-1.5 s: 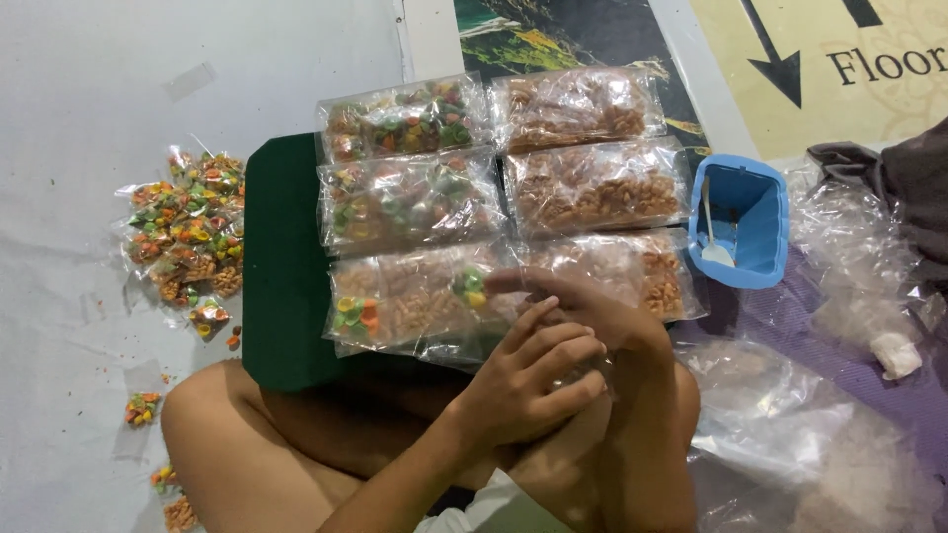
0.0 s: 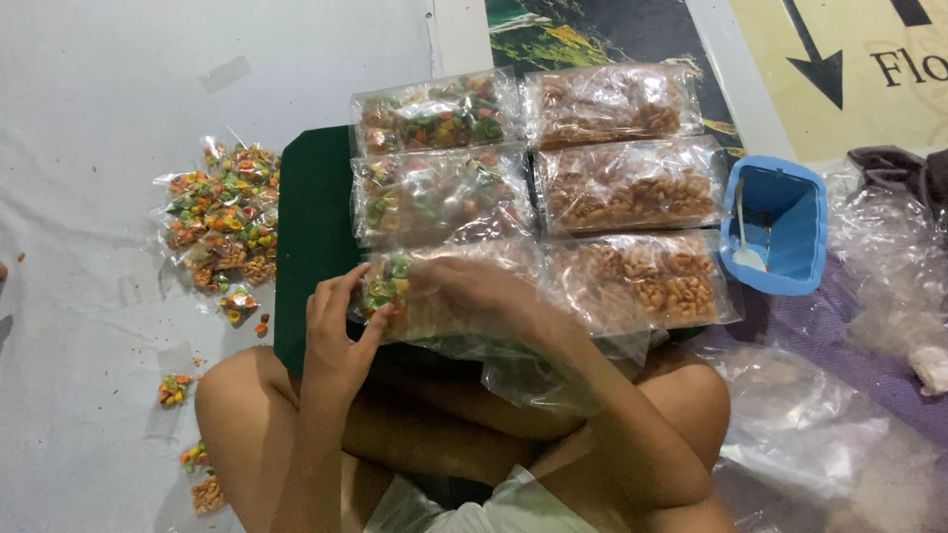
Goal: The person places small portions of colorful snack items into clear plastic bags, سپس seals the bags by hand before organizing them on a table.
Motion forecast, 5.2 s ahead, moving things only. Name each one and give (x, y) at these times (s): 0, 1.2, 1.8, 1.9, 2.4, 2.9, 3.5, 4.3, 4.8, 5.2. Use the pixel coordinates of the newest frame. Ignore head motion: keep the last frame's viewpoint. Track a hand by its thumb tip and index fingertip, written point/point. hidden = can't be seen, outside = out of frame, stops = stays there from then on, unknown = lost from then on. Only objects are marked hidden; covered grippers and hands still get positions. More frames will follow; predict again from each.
small packet of colorful snacks: hidden hidden hidden hidden hidden hidden hidden hidden (252, 181) (220, 181)
left hand: (389, 308)/(367, 267) (437, 328)/(430, 274) (430, 314)/(430, 269) (415, 310)/(434, 270) (426, 300)/(433, 269) (368, 299)/(371, 275) (236, 203)/(226, 191) (270, 212)/(266, 198) (242, 174)/(238, 171) (207, 164)/(199, 150)
right hand: (432, 287)/(410, 273) (436, 293)/(417, 272) (618, 264)/(617, 211) (631, 248)/(637, 191) (623, 239)/(622, 186) (620, 233)/(629, 189) (679, 201)/(666, 190) (668, 200)/(653, 191) (671, 203)/(655, 193) (676, 202)/(659, 179)

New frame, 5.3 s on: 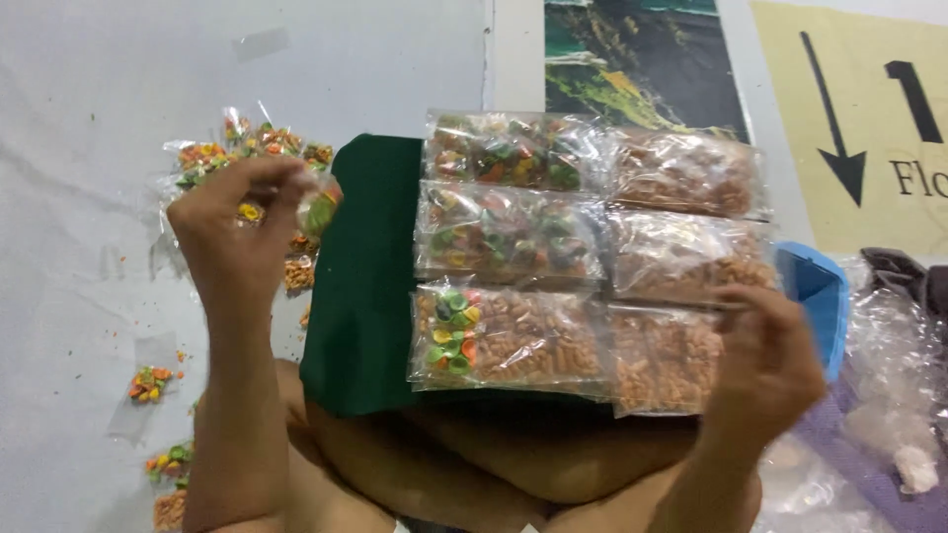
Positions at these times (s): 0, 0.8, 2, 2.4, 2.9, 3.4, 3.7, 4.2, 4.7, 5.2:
small packet of colorful snacks: (317, 207) (542, 330) (544, 334) (537, 326) (655, 314) (782, 333) (768, 324) (782, 320) (686, 327) (597, 333)
large clear plastic bag: (508, 338) (508, 338) (508, 338) (508, 338) (508, 338) (508, 338) (507, 336) (520, 337) (539, 343) (533, 351)
left hand: (312, 175)/(301, 161) (561, 350)/(553, 297) (537, 349)/(541, 318) (534, 330)/(538, 309) (646, 322)/(619, 265) (715, 364)/(690, 341) (682, 360)/(678, 344) (704, 349)/(700, 348) (730, 387)/(722, 386) (767, 447)/(750, 431)
right hand: (748, 305)/(728, 292) (560, 314)/(560, 310) (561, 318)/(545, 316) (556, 340)/(549, 313) (674, 321)/(679, 304) (809, 336)/(821, 319) (794, 328)/(802, 317) (808, 328)/(815, 322) (709, 336)/(710, 330) (620, 313)/(618, 308)

